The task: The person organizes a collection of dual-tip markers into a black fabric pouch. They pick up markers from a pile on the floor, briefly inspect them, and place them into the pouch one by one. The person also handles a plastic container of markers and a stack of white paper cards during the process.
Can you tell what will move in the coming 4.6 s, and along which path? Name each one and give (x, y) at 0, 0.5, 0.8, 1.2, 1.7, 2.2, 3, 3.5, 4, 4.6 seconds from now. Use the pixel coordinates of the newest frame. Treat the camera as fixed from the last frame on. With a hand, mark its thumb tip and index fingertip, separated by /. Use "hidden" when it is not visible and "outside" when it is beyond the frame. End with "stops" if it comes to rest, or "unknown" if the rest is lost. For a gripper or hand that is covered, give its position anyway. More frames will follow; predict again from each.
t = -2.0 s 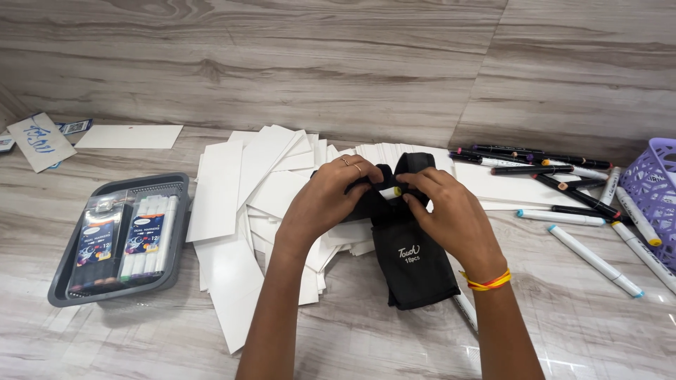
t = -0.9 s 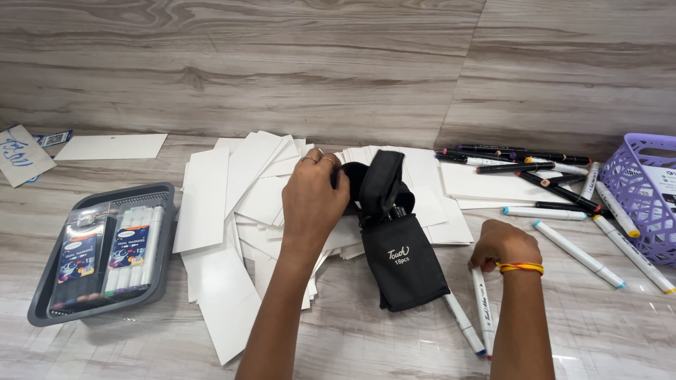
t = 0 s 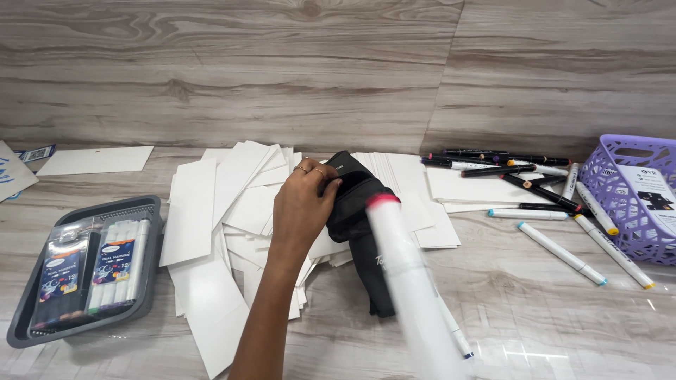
black fabric marker pouch: (354, 193) (359, 202) (349, 201) (349, 192) (355, 193) (353, 192) (356, 190) (356, 180) (344, 178) (362, 193)
white marker with red ends: (412, 285) (370, 213) (361, 185) hidden hidden hidden hidden hidden hidden hidden
white marker with sky blue ends: (561, 252) (561, 252) (561, 252) (561, 252) (561, 252) (561, 252) (547, 180) (459, 169) (365, 192) (366, 194)
left hand: (339, 180)/(335, 178) (340, 181)/(335, 179) (340, 179)/(335, 178) (340, 183)/(335, 182) (341, 184)/(336, 184) (342, 186)/(337, 186) (342, 185)/(339, 184) (349, 171)/(345, 169) (349, 179)/(347, 178) (336, 193)/(342, 191)
right hand: (450, 291)/(467, 289) (372, 264)/(383, 255) (364, 197)/(367, 186) (374, 230)/(365, 202) (372, 315)/(388, 293) (400, 181)/(416, 173) (548, 188)/(550, 190) (452, 167)/(451, 156) (367, 199)/(366, 175) (389, 185)/(391, 176)

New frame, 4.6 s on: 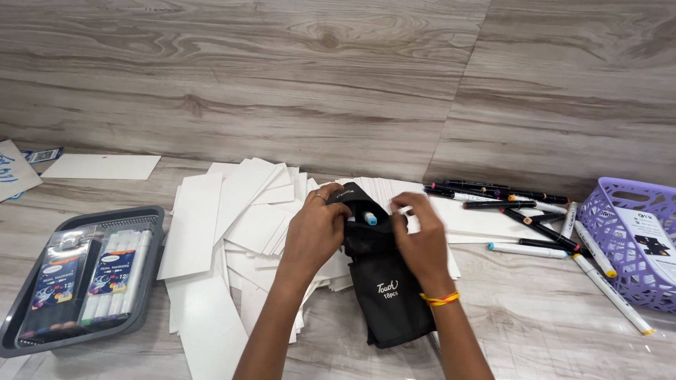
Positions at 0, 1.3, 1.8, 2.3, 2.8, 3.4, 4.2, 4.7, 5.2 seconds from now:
black fabric marker pouch: (365, 216) (367, 210) (363, 197) (375, 221) (374, 223) (354, 220) (369, 222) stops
white marker with dark blue ends: (435, 343) (485, 216) (372, 222) hidden hidden hidden hidden hidden hidden
white marker with teal ends: (527, 250) (527, 250) (527, 250) (527, 250) (522, 200) (372, 220) hidden hidden hidden
white marker with yellow ends: (613, 293) (613, 293) (613, 293) (613, 293) (613, 293) (613, 293) (613, 293) (613, 301) (517, 184)
left hand: (340, 215)/(346, 213) (361, 232)/(355, 194) (369, 246)/(366, 198) (364, 242)/(364, 202) (365, 246)/(368, 204) (356, 246)/(356, 204) (360, 244)/(375, 220) (366, 243)/(368, 210) (369, 243)/(363, 199)
right hand: (393, 210)/(395, 202) (499, 228)/(509, 208) (377, 227)/(375, 215) (505, 243)/(497, 225) (507, 203)/(524, 192) (373, 228)/(380, 221) (512, 232)/(520, 226) (575, 281)/(594, 280) (526, 187)/(551, 179)

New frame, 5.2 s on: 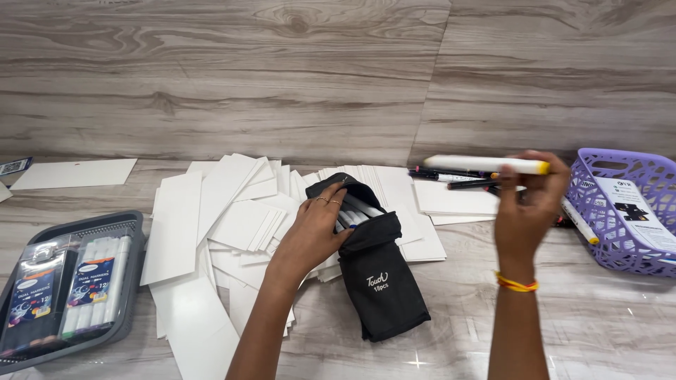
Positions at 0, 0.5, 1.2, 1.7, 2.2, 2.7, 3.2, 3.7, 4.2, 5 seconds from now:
white marker with yellow ends: (487, 165) (369, 196) (362, 208) stops
white marker with black ends: (454, 178) (454, 178) (454, 178) (454, 178) (474, 183) (487, 166) (361, 190) (352, 213) stops
right hand: (503, 166)/(527, 156) (371, 206)/(383, 198) (447, 185)/(448, 177) (450, 195)/(449, 169) (445, 203)/(438, 191) (511, 156)/(517, 143) (374, 192)/(377, 178) (453, 177)/(454, 168) (530, 203)/(529, 227) (513, 190)/(530, 179)

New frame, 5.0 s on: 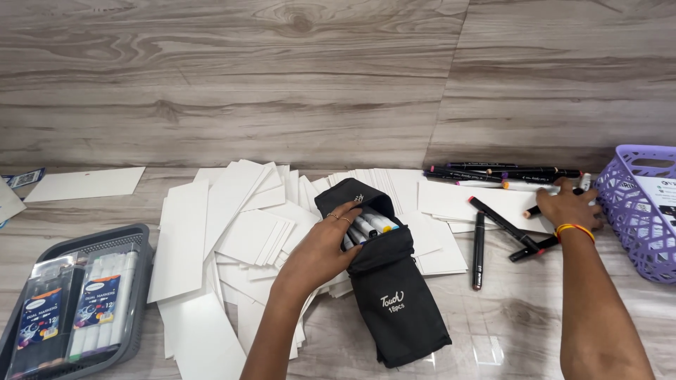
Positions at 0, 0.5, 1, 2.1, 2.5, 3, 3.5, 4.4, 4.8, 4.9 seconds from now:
black fabric marker pouch: (364, 221) (362, 222) (362, 222) (336, 215) stops
white marker with yellow ends: hidden hidden (564, 209) (520, 307) (464, 271) (424, 231) (368, 189) (378, 185) (377, 195) (381, 199)
white marker with orange ends: (584, 184) (580, 207) (554, 159) outside (398, 358) (387, 271) (352, 228) (352, 243) (353, 247) (357, 251)
white marker with light orange ends: (531, 187) (552, 198) (574, 210) (482, 297) (496, 313) (461, 236) (380, 188) (394, 187) (395, 190) (401, 192)
black marker with peach ends: (549, 204) (570, 257) (548, 255) hidden hidden hidden (382, 257) (389, 269) (403, 272) (399, 274)
left hand: (360, 248)/(358, 211) (357, 246)/(355, 211) (351, 225)/(360, 197) (397, 314)/(384, 315) (391, 273)/(388, 252) (413, 260)/(388, 204) (392, 219)/(390, 214) (397, 224)/(388, 195) (401, 225)/(385, 202) (404, 229)/(387, 206)
right hand: (540, 193)/(560, 181) (574, 224)/(607, 212) (560, 179)/(604, 150) (456, 321)/outside (438, 267)/(503, 267) (454, 223)/(455, 206) (416, 292)/(452, 212) (380, 207)/(398, 184) (379, 207)/(382, 203) (390, 197)/(391, 196)

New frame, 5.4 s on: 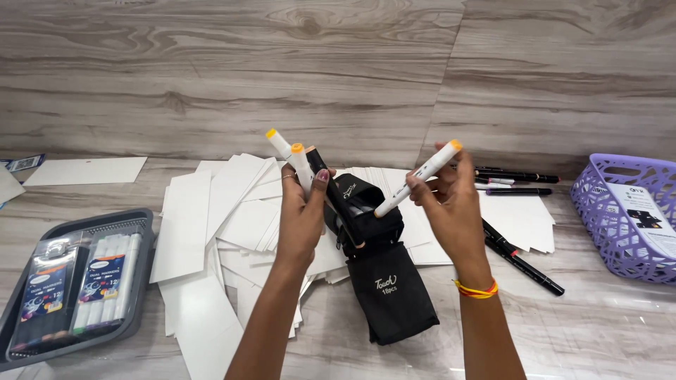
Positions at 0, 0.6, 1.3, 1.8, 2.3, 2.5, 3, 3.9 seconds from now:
black fabric marker pouch: (361, 209) (361, 218) (360, 215) (361, 220) (340, 206) (341, 207) (357, 219) (358, 216)
white marker with yellow ends: (285, 151) (323, 169) (367, 196) (356, 187) (363, 195) (367, 198) (377, 191) (371, 207)
white marker with orange ends: (302, 169) (335, 184) (370, 206) (361, 199) (363, 207) (366, 213) (337, 200) (353, 215)
white marker with light orange ends: (418, 178) (378, 199) hidden hidden hidden hidden hidden hidden
black marker with peach ends: (335, 197) (351, 193) hidden hidden hidden hidden hidden hidden
left hand: (322, 171)/(313, 157) (347, 187)/(335, 171) (352, 219)/(361, 190) (355, 208)/(362, 175) (368, 211)/(373, 180) (376, 216)/(377, 184) (359, 201)/(353, 177) (351, 220)/(356, 200)
right hand: (410, 178)/(438, 147) (378, 209)/(375, 195) (373, 217)/(376, 195) (376, 200)/(374, 183) (373, 208)/(363, 184) (373, 207)/(373, 186) (383, 190)/(400, 170) (378, 215)/(382, 205)

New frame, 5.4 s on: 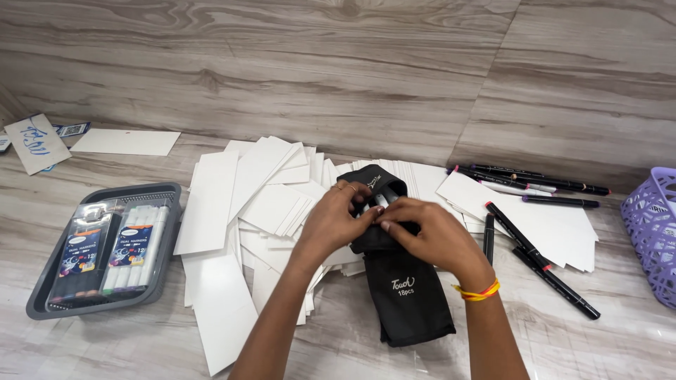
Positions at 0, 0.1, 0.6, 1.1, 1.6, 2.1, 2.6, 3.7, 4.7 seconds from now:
black marker with brown ends: (488, 241) (488, 241) (488, 241) (488, 241) (488, 241) (488, 241) (494, 215) (385, 199) (382, 193)
black marker with red ends: (518, 234) (518, 234) (518, 234) (518, 234) (518, 234) (518, 234) (518, 234) (518, 234) (502, 217)
left hand: (379, 214)/(365, 195) (381, 222)/(364, 197) (374, 225)/(368, 188) (383, 226)/(394, 206) (365, 218)/(369, 198) (376, 213)/(369, 204) (374, 209)/(370, 202) (371, 203)/(371, 187) (370, 204)/(368, 187)
right hand: (387, 228)/(380, 220) (405, 211)/(396, 206) (404, 213)/(393, 203) (374, 225)/(377, 218) (403, 207)/(396, 197) (470, 214)/(483, 213) (477, 216)/(494, 206) (390, 203)/(392, 201) (509, 228)/(518, 213)

